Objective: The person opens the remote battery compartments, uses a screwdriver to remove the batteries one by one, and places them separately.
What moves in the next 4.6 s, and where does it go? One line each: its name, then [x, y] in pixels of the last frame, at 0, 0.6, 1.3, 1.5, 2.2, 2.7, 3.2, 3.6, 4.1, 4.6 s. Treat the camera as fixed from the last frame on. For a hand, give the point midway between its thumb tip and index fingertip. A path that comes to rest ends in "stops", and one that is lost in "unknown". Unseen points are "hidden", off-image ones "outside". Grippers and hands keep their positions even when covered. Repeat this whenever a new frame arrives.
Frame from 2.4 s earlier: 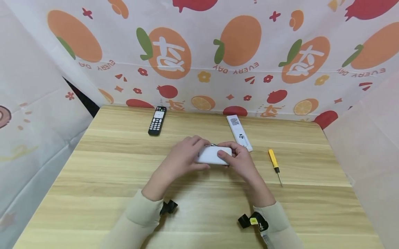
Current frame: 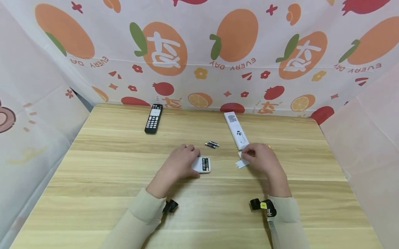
yellow screwdriver: [270, 157] [269, 155] [225, 146] [219, 147] [209, 148] [200, 158] [196, 162] [194, 166] [190, 170] [195, 161]
green and black battery: [207, 164] [205, 161] [208, 158] [207, 158] [207, 158] hidden hidden hidden [206, 154] [204, 153]
green and black battery: [204, 164] [202, 161] [205, 159] [205, 159] [205, 159] hidden hidden hidden [203, 155] [202, 155]
left hand: [189, 167] [188, 166] [190, 165] [190, 165] [190, 165] [191, 165] [190, 163] [189, 161] stops
right hand: [233, 155] [255, 149] [221, 138] [214, 141] [198, 148] [187, 160] [185, 165] [182, 168] [178, 173] [185, 163]

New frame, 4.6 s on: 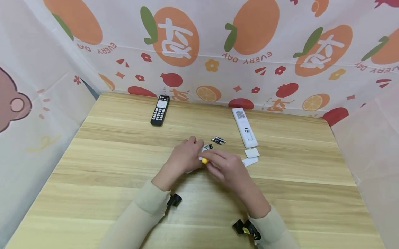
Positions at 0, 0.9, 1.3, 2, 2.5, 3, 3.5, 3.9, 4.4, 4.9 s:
yellow screwdriver: [205, 159] [214, 149] [219, 147] [216, 149] [224, 145] [224, 145] [223, 145] [221, 147] [219, 147] [211, 158]
right hand: [192, 159] [204, 148] [211, 144] [204, 149] [214, 142] [214, 142] [212, 143] [210, 144] [208, 146] [195, 158]

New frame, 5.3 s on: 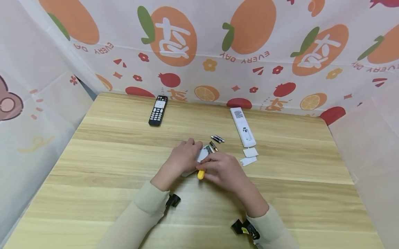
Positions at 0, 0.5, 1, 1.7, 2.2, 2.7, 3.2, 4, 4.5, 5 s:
short white remote: [199, 159] [198, 155] [199, 154] [202, 157] [209, 130] [213, 115] stops
yellow screwdriver: [202, 170] [206, 163] [210, 158] [263, 135] [270, 138] [270, 138] [269, 140] [269, 142] [265, 146] [270, 149]
left hand: [191, 158] [190, 154] [190, 155] [193, 157] [198, 131] [203, 118] [205, 118] [197, 116] [159, 118] [149, 117]
right hand: [188, 172] [193, 165] [197, 159] [254, 123] [261, 124] [257, 129] [256, 130] [256, 132] [252, 138] [256, 141]

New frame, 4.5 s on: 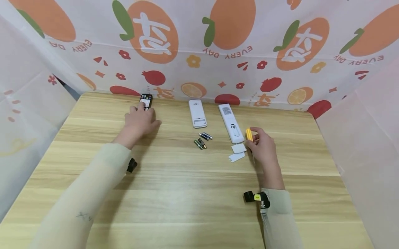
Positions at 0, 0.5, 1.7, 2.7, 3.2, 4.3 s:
black remote: [143, 109] [139, 112] [188, 119] [207, 137] [211, 140] [203, 160]
black battery cover: hidden hidden [184, 131] [206, 146] [215, 148] [210, 160]
left hand: [146, 117] [134, 117] [172, 118] [199, 134] [193, 132] [198, 162]
right hand: [240, 134] [244, 138] [209, 132] [197, 137] [202, 143] [196, 157]

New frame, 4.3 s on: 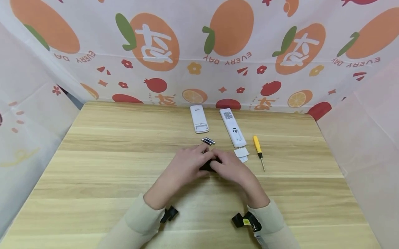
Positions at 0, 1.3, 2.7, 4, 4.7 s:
yellow screwdriver: [259, 151] [259, 151] [257, 149] [206, 149] [201, 175]
black remote: [206, 165] [199, 165] stops
black battery cover: [213, 165] [237, 147] [232, 150] stops
left hand: [201, 167] [190, 167] [188, 170] stops
right hand: [199, 162] [224, 149] [249, 142] [204, 143] [199, 182]

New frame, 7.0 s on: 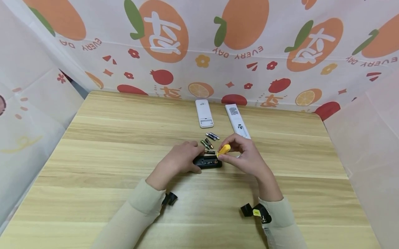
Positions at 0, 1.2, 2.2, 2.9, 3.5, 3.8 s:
yellow screwdriver: [221, 152] [219, 168] [221, 160] [221, 159] [236, 144] [249, 142]
black remote: [203, 162] [202, 162] [201, 160] [202, 161] [201, 164] [198, 147]
black and gold battery: [211, 161] [209, 161] [209, 154] stops
left hand: [191, 166] [191, 166] [189, 164] [190, 166] [187, 166] [188, 145]
right hand: [210, 152] [209, 172] [211, 163] [211, 161] [223, 140] [235, 131]

